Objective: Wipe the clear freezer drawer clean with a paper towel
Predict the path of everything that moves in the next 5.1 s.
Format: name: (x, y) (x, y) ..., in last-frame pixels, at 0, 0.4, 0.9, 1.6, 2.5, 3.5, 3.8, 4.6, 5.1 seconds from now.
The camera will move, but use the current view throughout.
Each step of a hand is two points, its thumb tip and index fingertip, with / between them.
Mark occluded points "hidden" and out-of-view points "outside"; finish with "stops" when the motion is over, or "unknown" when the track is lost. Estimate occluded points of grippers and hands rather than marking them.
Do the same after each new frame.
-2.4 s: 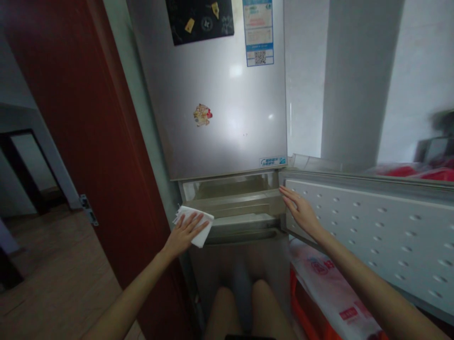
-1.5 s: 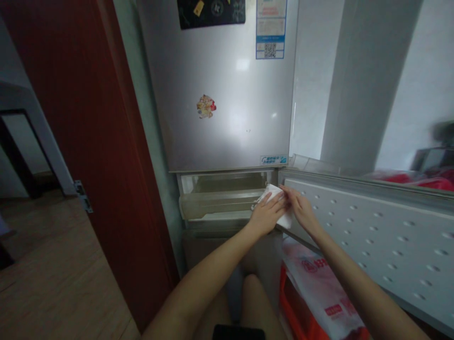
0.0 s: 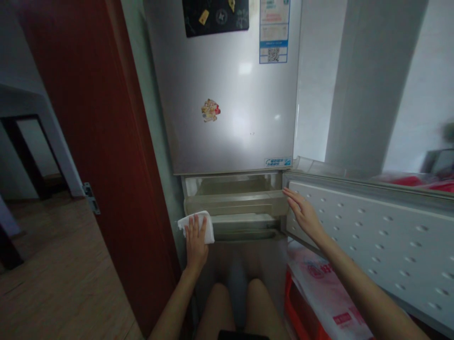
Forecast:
white folded paper towel: (197, 227) (195, 221) (195, 217) (256, 210) (221, 213) (243, 217) (245, 212) (223, 213) (244, 209)
left hand: (200, 235)/(204, 218) (199, 229)/(201, 213) (200, 228)/(202, 210) (255, 218)/(268, 202) (222, 223)/(234, 206) (240, 214)/(242, 206) (247, 212)/(246, 201) (219, 212)/(221, 203) (244, 212)/(243, 201)

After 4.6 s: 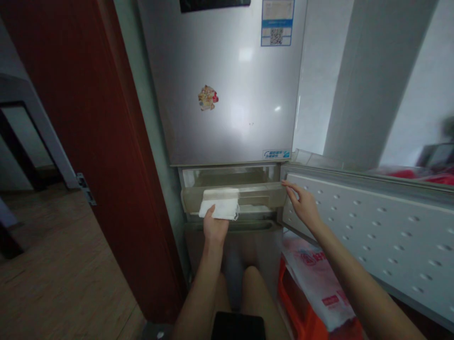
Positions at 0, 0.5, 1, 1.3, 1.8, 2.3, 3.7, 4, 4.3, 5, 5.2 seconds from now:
white folded paper towel: (220, 204) (242, 201) (250, 201) (229, 203) (234, 203) (250, 202) (248, 202) (221, 205) (224, 205) (240, 206) (221, 208)
left hand: (216, 203)/(218, 195) (242, 203)/(240, 193) (251, 202)/(251, 193) (230, 204)/(229, 195) (234, 205)/(232, 195) (250, 203)/(249, 195) (247, 204)/(246, 195) (223, 208)/(219, 199) (225, 207)/(221, 198) (240, 208)/(237, 200) (224, 211)/(219, 202)

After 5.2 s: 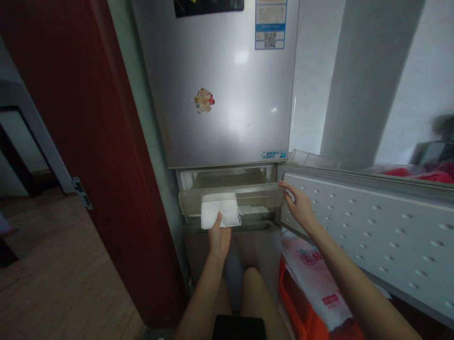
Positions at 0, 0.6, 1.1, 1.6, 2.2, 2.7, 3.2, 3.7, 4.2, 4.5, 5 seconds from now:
white folded paper towel: (219, 210) (225, 204) (249, 202) (219, 205) (240, 203) (239, 204) (222, 205) (250, 204) (222, 207) (222, 206) (250, 214)
left hand: (222, 212)/(217, 203) (226, 206)/(221, 197) (249, 204)/(247, 196) (221, 207)/(216, 200) (241, 205)/(237, 197) (240, 206)/(236, 199) (224, 207)/(219, 199) (250, 207)/(247, 199) (225, 210)/(219, 201) (224, 209)/(218, 200) (249, 217)/(246, 209)

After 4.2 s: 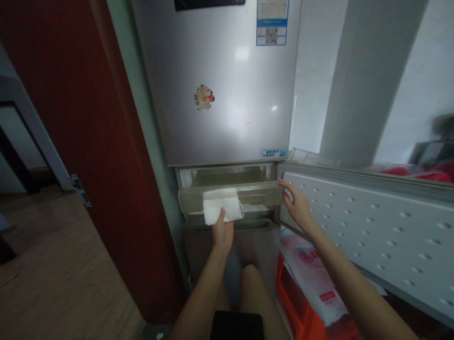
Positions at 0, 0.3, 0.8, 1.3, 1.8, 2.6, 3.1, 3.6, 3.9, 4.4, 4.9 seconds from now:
white folded paper towel: (221, 205) (222, 204) (249, 212) (225, 218) (234, 202) (247, 200) (225, 202) (218, 203) (239, 200) (248, 204) (219, 202)
left hand: (224, 208)/(219, 199) (223, 207)/(218, 198) (248, 215)/(246, 207) (225, 228)/(226, 209) (233, 211)/(240, 195) (249, 209)/(260, 193) (226, 210)/(237, 197) (221, 216)/(229, 197) (239, 213)/(251, 194) (249, 212)/(261, 198) (219, 211)/(228, 196)

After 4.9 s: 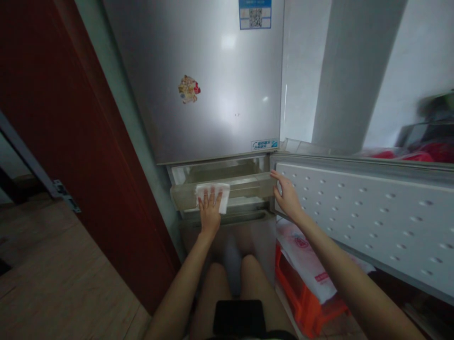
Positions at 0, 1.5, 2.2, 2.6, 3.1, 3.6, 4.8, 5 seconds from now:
white folded paper towel: (213, 197) (216, 196) (238, 196) (215, 199) (234, 199) (239, 196) stops
left hand: (213, 206)/(222, 191) (219, 209)/(224, 188) (238, 205)/(248, 190) (216, 207)/(224, 192) (234, 210)/(241, 191) (238, 206)/(245, 190) (244, 205)/(250, 187) (242, 204)/(250, 188)

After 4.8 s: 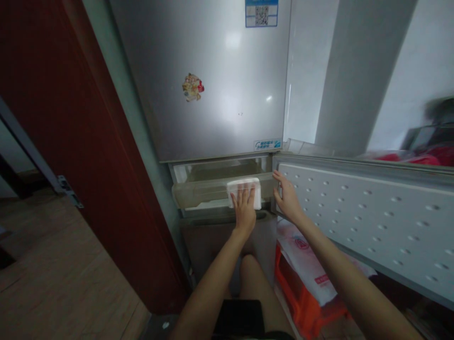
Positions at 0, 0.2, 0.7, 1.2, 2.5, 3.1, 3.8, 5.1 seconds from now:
white folded paper towel: (244, 194) (242, 194) (220, 198) (219, 196) (222, 197) (240, 197) (218, 198) (222, 197)
left hand: (245, 205)/(252, 187) (244, 204)/(252, 188) (221, 208)/(226, 190) (225, 211)/(226, 189) (223, 211)/(229, 191) (237, 206)/(246, 191) (221, 210)/(222, 191) (225, 209)/(227, 189)

